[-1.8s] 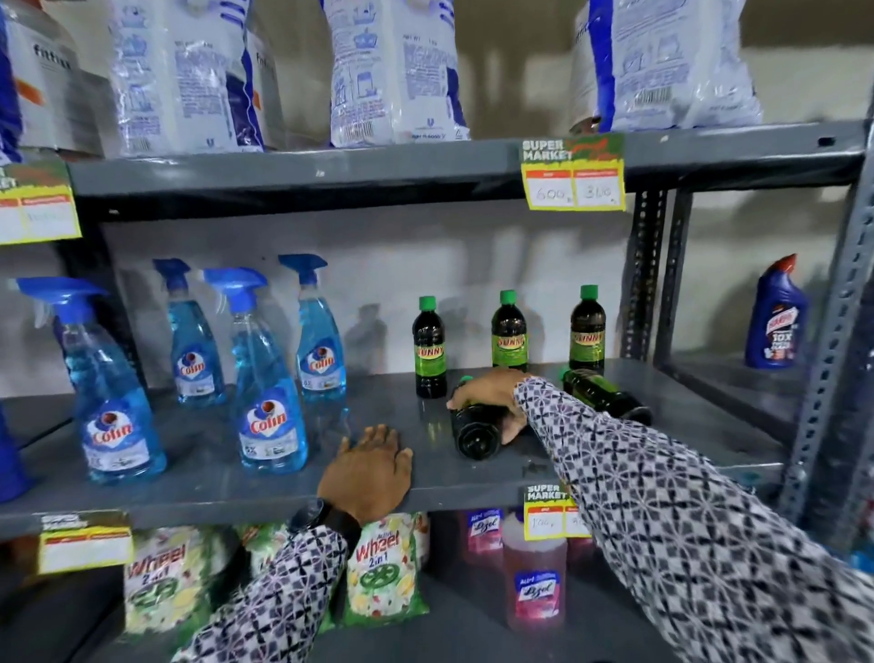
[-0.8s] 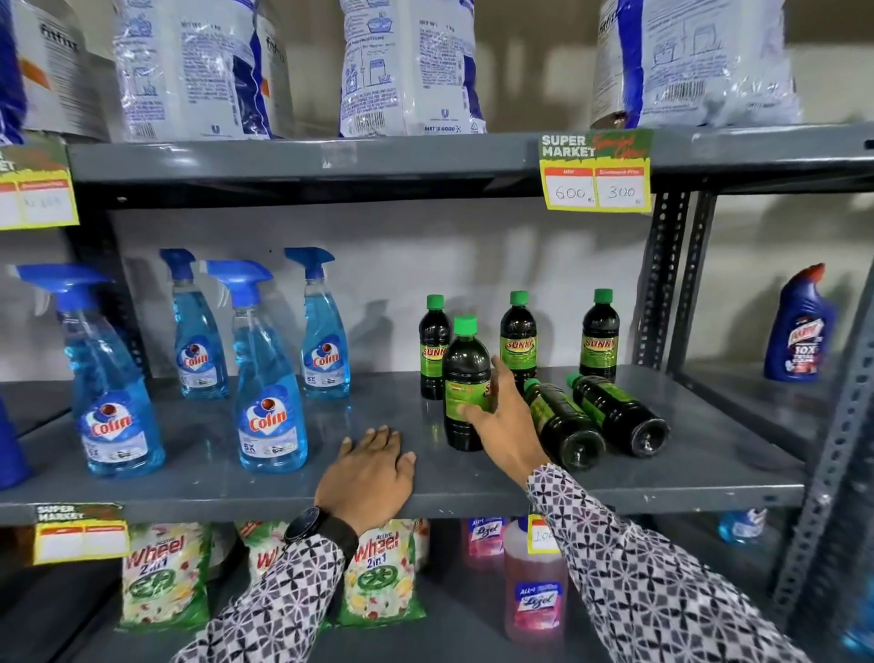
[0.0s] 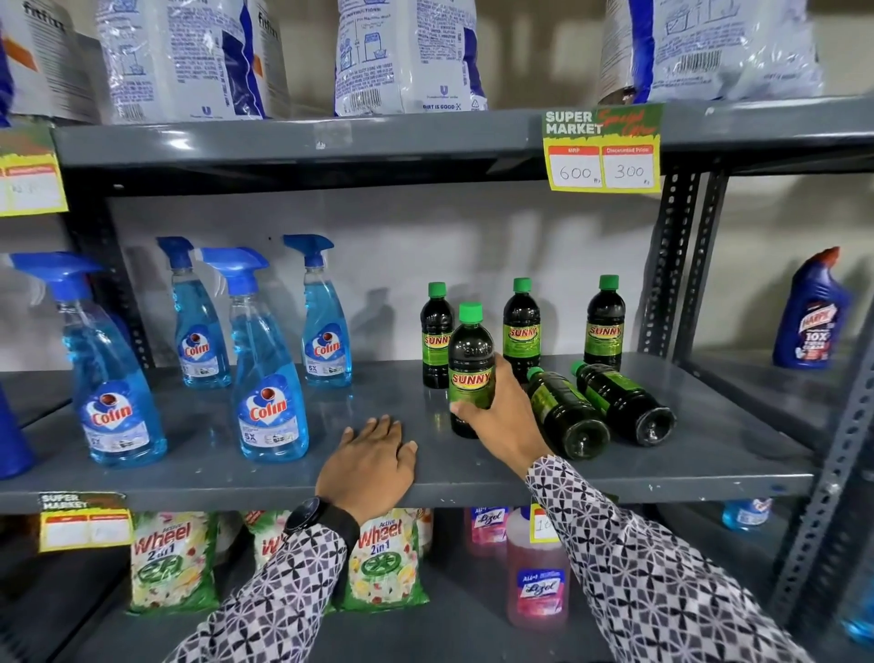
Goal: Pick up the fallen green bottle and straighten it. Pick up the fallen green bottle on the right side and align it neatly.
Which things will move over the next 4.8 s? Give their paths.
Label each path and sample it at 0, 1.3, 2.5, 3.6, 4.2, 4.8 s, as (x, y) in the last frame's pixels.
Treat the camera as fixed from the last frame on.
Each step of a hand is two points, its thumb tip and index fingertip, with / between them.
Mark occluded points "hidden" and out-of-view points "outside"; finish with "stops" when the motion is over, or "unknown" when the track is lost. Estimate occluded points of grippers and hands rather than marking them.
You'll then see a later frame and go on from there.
dark Sunny bottle with green cap: (471, 373) (469, 401) stops
dark Sunny bottle with green cap: (565, 414) (568, 417) (533, 371) (532, 372) (530, 371) (544, 399)
left hand: (409, 441)/(397, 419) (421, 439)/(410, 419) (426, 443)/(416, 423) (423, 439)/(413, 417) stops
right hand: (447, 405)/(482, 356) (547, 387)/(578, 389) (513, 398)/(543, 355) (505, 406)/(544, 351) (512, 408)/(535, 365) (532, 448)/(553, 401)

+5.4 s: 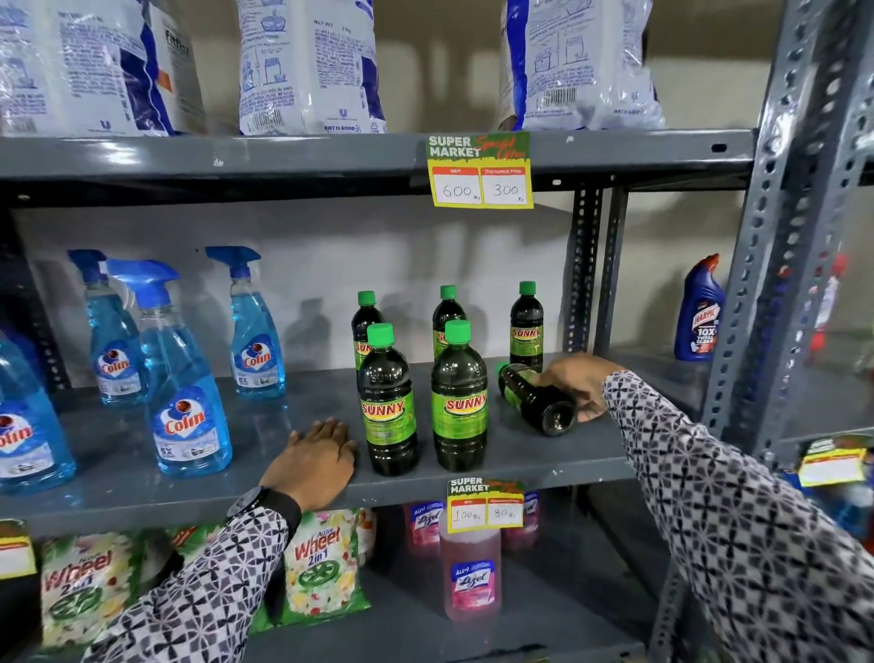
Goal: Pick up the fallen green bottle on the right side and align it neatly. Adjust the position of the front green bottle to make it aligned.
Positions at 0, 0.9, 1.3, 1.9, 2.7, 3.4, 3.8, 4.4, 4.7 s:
dark Sunny bottle with green cap: (388, 402) (388, 402) (388, 402) (388, 402) (388, 402) (389, 402) (364, 399) (359, 401) (357, 404)
dark Sunny bottle with green cap: (535, 398) (532, 357) (522, 365) (522, 365) (549, 388) stops
left hand: (352, 441)/(344, 420) (350, 440)/(344, 419) (346, 445)/(342, 422) (347, 445)/(342, 420) (349, 442)/(342, 419) (365, 450)/(362, 399) (352, 440)/(345, 390) (347, 460)/(335, 400) (328, 450)/(327, 423)
right hand: (534, 386)/(550, 393) (502, 384)/(546, 361) (510, 389)/(535, 353) (499, 397)/(535, 352) (531, 427)/(555, 385) (419, 466)/(415, 425) (378, 458)/(381, 410) (366, 463)/(379, 414) (454, 451)/(461, 421)

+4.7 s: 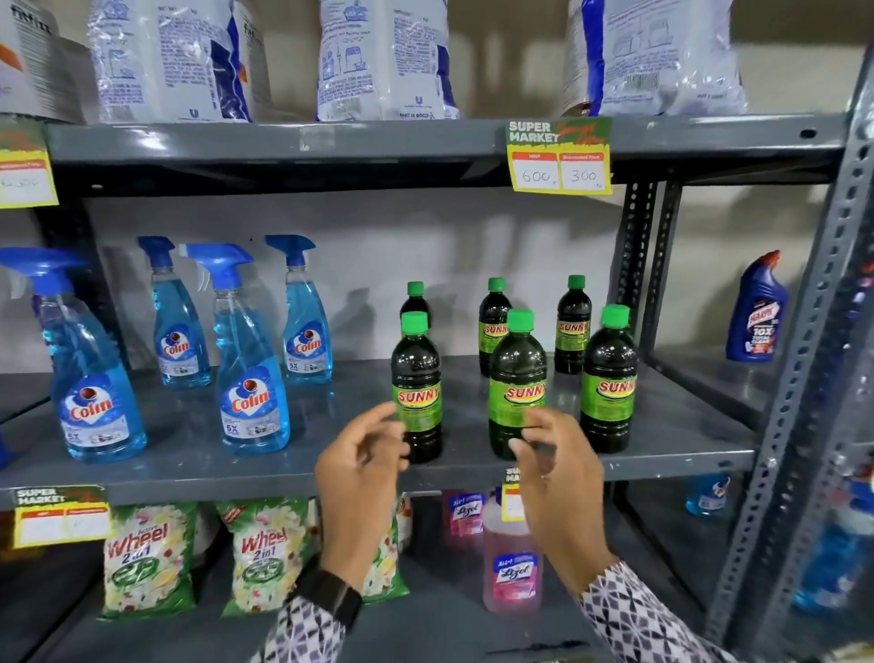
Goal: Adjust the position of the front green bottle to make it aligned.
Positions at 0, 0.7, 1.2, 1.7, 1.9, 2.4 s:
dark Sunny bottle with green cap: (518, 387) (546, 384) stops
dark Sunny bottle with green cap: (609, 381) (609, 381) (609, 381) (615, 378) (638, 376) (652, 381)
left hand: (397, 432)/(395, 406) (537, 421)/(518, 375) (527, 417)/(501, 385) (618, 409)/(589, 380) (634, 408)/(614, 380) (652, 423)/(627, 385)
right hand: (517, 440)/(526, 410) (556, 439)/(567, 383) (592, 443)/(596, 401) (625, 422)/(630, 376) (648, 418)/(650, 377) (663, 425)/(669, 380)

